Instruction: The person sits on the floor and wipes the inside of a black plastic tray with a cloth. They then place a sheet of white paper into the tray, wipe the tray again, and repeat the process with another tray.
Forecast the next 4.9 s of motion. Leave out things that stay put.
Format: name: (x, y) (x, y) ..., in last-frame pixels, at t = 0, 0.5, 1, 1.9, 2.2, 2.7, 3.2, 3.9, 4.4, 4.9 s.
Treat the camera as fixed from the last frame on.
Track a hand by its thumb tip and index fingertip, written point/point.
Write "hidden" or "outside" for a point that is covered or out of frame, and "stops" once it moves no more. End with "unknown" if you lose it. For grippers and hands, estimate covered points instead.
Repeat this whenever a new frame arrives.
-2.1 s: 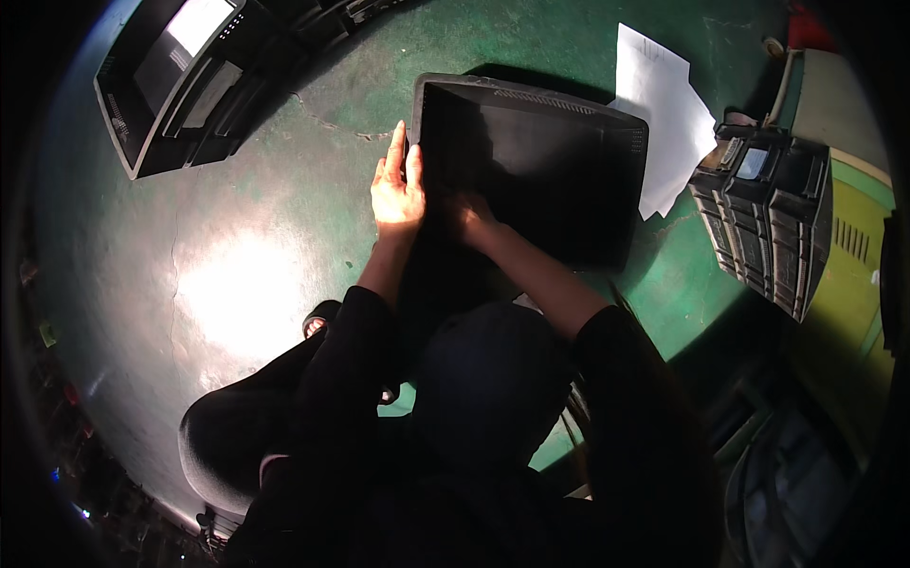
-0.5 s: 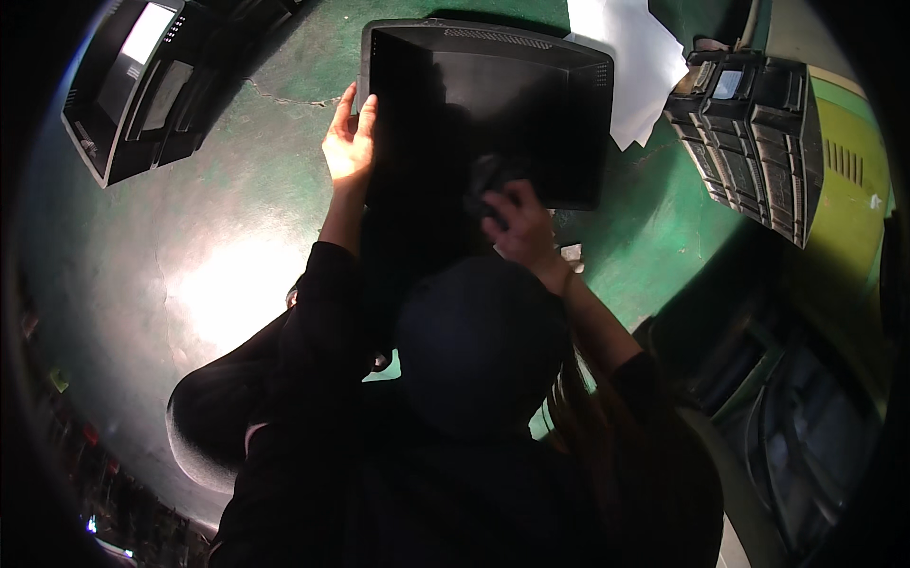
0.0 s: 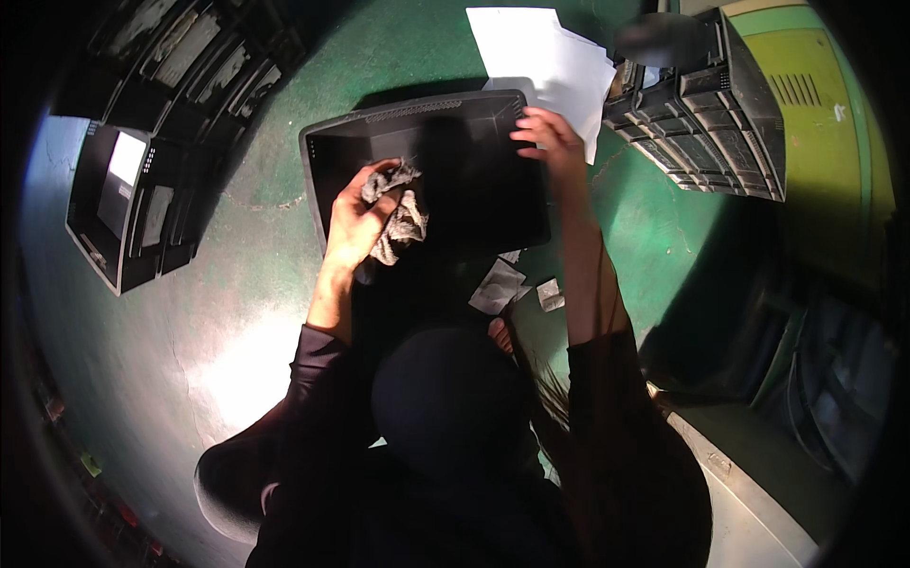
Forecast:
grey wiping cloth: (395, 210) (253, 216) (239, 281) (249, 306) (267, 305) (260, 314) (256, 310) (259, 299) (248, 294) (229, 311)
white sheet with printed text: hidden (570, 104) (412, 125) (467, 175) (514, 124) (432, 159) (480, 200) (430, 194) (434, 185) (93, 175)
white sheet with yellow and blue drawing: hidden (564, 97) (442, 118) (499, 137) (527, 87) (435, 202) (645, 80) (555, 96) stops
left hand: (395, 189)/(393, 158) (244, 216)/(256, 182) (215, 285)/(220, 236) (260, 289)/(256, 269) (280, 287)/(272, 263) (272, 294)/(266, 268) (265, 289)/(258, 260) (271, 274)/(265, 243) (258, 273)/(251, 238) (235, 289)/(230, 256)
right hand: (537, 138)/(532, 127) (594, 143)/(597, 149) (490, 202)/(496, 196) (579, 131)/(571, 120) (595, 145)/(596, 133) (493, 216)/(489, 205) (698, 120)/(692, 92) (451, 170)/(442, 139) (431, 216)/(431, 157) (460, 164)/(470, 115)

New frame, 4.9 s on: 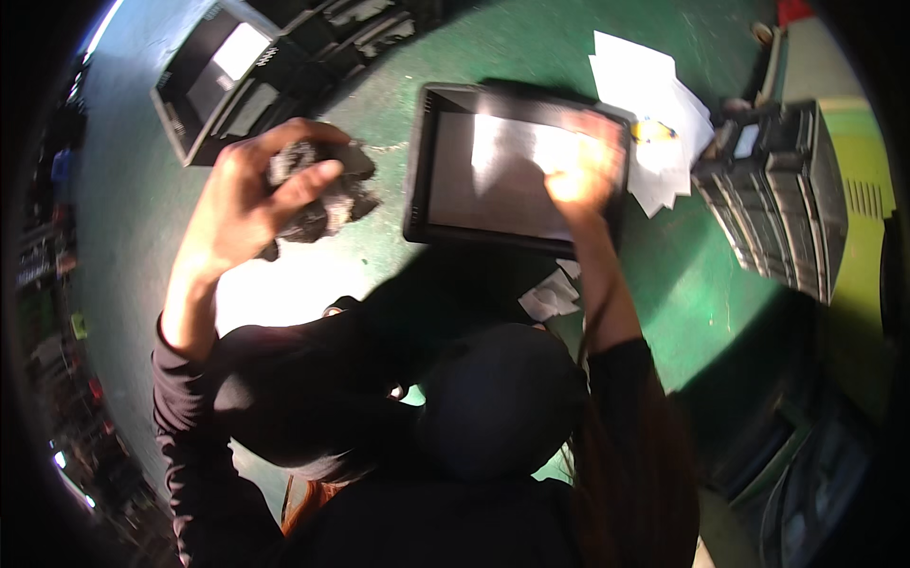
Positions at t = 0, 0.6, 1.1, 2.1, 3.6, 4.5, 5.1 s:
black plastic tray: (515, 170) (188, 157) (127, 114) (180, 56) stops
grey wiping cloth: (316, 190) (431, 326) (182, 167) (212, 84) (233, 163) (200, 275) (219, 226)
dusty grey plastic tray: (805, 192) (805, 192) (805, 192) (805, 192) (520, 145) (508, 156) (523, 141)
left hand: (336, 168)/(337, 144) (437, 340)/(416, 233) (187, 132)/(153, 70) (220, 70)/(213, 51) (217, 133)/(220, 90) (167, 290)/(159, 236) (214, 248)/(200, 194)
right hand: (555, 166)/(577, 125) (490, 94)/(482, 91) (219, 64)/(237, 70) (342, 77)/(352, 80) (480, 220)/(472, 200) (536, 159)/(542, 131) (618, 192)/(624, 190)

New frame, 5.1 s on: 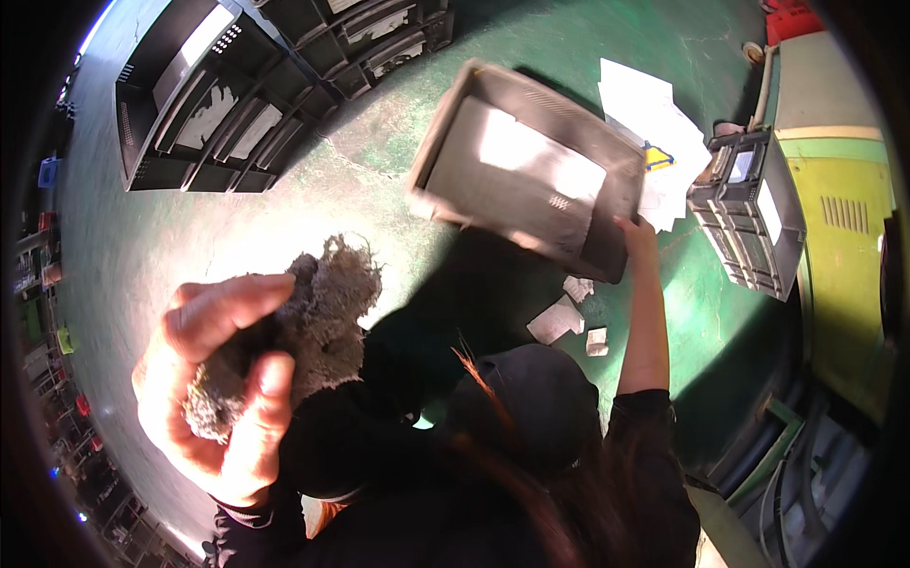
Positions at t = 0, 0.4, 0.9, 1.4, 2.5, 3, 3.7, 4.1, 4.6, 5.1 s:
grey wiping cloth: (296, 329) (322, 300) (408, 267) (365, 234) (481, 204) (458, 189) (456, 168) (436, 182) (412, 225) (305, 182)
dusty grey plastic tray: (529, 170) (565, 49) (549, 59) stops
black plastic tray: (758, 210) (758, 210) (776, 208) (755, 167) (575, 162) (552, 147) (532, 152) (509, 180) (510, 180) (430, 179)
small white paper label: (741, 165) (741, 165) (741, 165) (741, 165) (581, 161) (574, 170) (758, 196) (637, 270) (581, 290) (595, 299)
left hand: (297, 358)/(256, 287) (310, 323)/(287, 256) (374, 282)/(356, 226) (389, 188)/(390, 178) (609, 155)/(527, 96) (581, 130)/(504, 72) (591, 121)/(523, 56) (546, 135)/(492, 65) (462, 262)/(478, 232) (324, 229)/(343, 222)
right hand: (618, 217)/(622, 213) (584, 97)/(590, 106) (736, 192)/(761, 176) (794, 248)/(801, 207) (629, 141)/(641, 122) (616, 156)/(640, 145) (818, 249)/(830, 245) (642, 264)/(657, 254) (582, 285)/(612, 262) (550, 201)/(551, 201)

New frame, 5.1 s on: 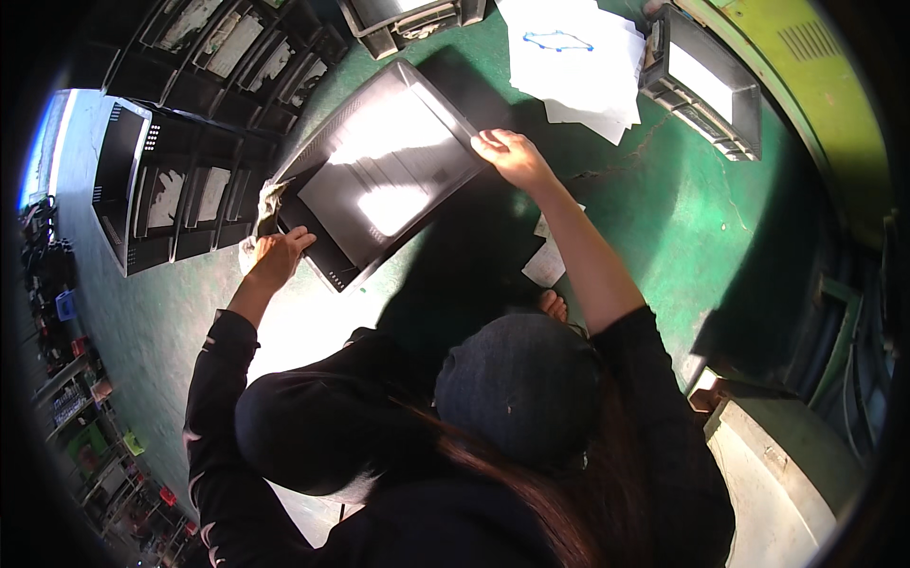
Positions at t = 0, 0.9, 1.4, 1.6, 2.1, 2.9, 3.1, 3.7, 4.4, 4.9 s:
grey wiping cloth: (266, 220) (452, 255) (318, 302) (304, 328) (312, 329) (249, 325) (241, 312) (191, 317) (201, 294) (167, 228)
black plastic tray: (377, 173) (384, 193) (385, 203) (385, 203) (385, 203) (385, 203) (389, 199) (382, 154) (414, 123) (428, 130)
white sheet with printed table: (381, 177) (381, 177) (388, 202) (391, 206) (394, 214) (557, 86) (568, 81) stops
left hand: (297, 253)/(311, 240) (486, 231)/(476, 202) (357, 290)/(327, 294) (329, 302)/(316, 314) (328, 305)/(327, 309) (230, 297)/(234, 293) (202, 279)/(209, 275) (125, 302)/(144, 287) (137, 292)/(158, 273) (88, 169)/(121, 129)
right hand: (475, 141)/(484, 143) (502, 172)/(505, 170) (424, 149)/(430, 144) (426, 151)/(426, 142) (434, 180)/(429, 147) (568, 109)/(582, 78) (464, 264)/(463, 235) (511, 168)/(496, 163) (522, 149)/(512, 147) (507, 191)/(509, 171)

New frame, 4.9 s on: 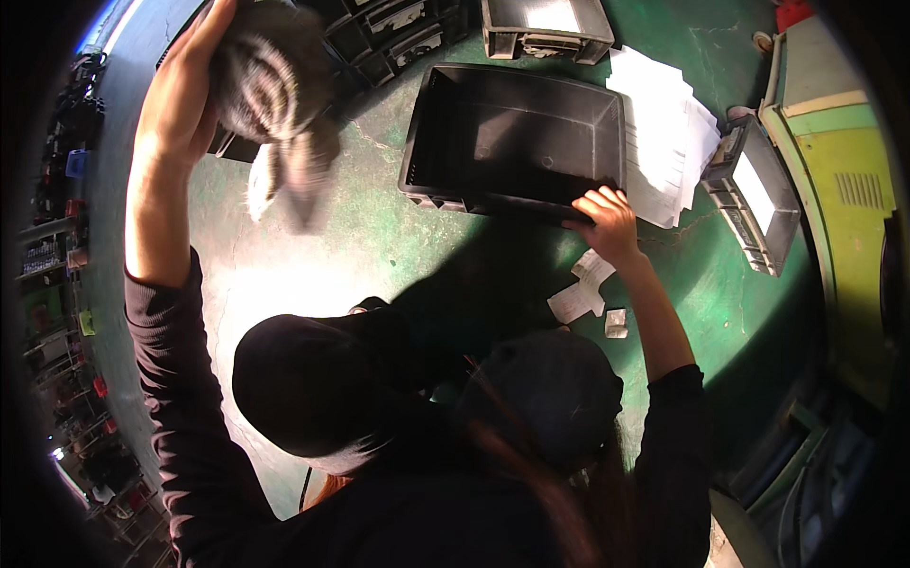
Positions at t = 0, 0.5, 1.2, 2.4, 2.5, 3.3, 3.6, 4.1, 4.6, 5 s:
grey wiping cloth: (277, 106) (514, 140) (560, 138) (574, 148) (579, 147) (614, 206) (628, 235) (447, 241) (433, 113) (588, 114)
black plastic tray: (515, 142) (504, 157) (525, 180) (527, 178) (530, 178) (532, 170) (533, 174) (533, 168) (537, 175) (539, 174)
left hand: outside (422, 73)/(398, 51) (430, 150)/(414, 134) (432, 147)/(418, 139) (433, 148)/(419, 139) (435, 143)/(421, 133) (435, 146)/(421, 136) (415, 145)/(423, 141) (402, 146)/(434, 154) (451, 157)/(432, 149)
right hand: (569, 224)/(578, 208) (565, 177)/(564, 150) (547, 149)/(554, 142) (572, 147)/(572, 147) (578, 149)/(579, 149) (490, 216)/(490, 212) (626, 249)/(618, 237) (447, 248)/(445, 234) (444, 98)/(451, 86) (608, 115)/(609, 103)

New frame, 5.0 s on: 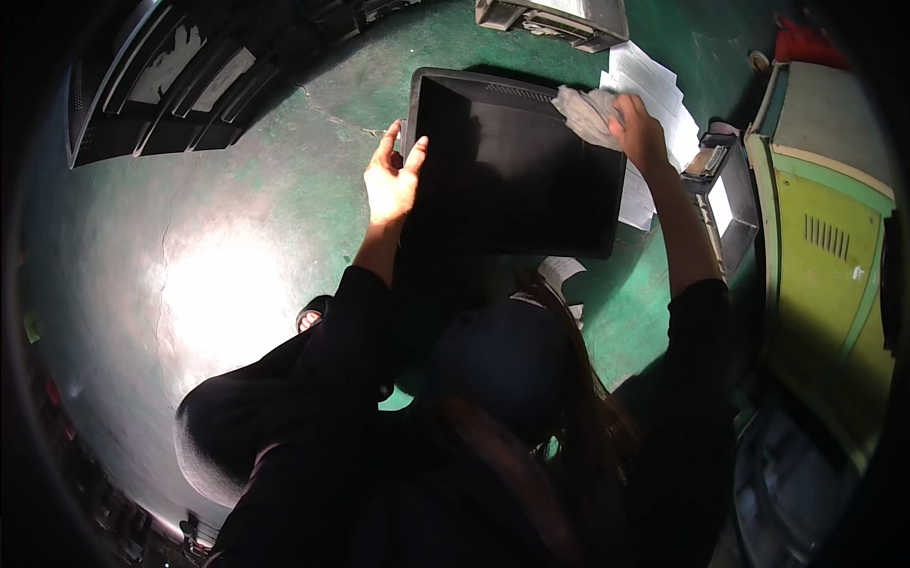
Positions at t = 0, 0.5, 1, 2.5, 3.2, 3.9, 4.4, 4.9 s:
grey wiping cloth: (590, 116) (542, 175) (574, 151) (413, 218) (320, 257) (323, 251) (335, 246) (372, 239)
blank white paper sheet: hidden hidden hidden hidden (677, 133) (678, 134) (701, 140) (758, 231)
left hand: (424, 143)/(398, 127) (431, 141)/(410, 115) (429, 143)/(408, 119) (435, 167)/(454, 154) (310, 186)/(326, 168) (310, 186)/(325, 169) (318, 190)/(335, 166) (364, 170)/(391, 143)
right hand: (606, 117)/(611, 106) (540, 193)/(544, 180) (563, 166)/(561, 151) (661, 190)/(660, 196) (665, 143)/(675, 156) (666, 157)/(665, 162) (708, 148)/(716, 155) (814, 211)/(819, 208)

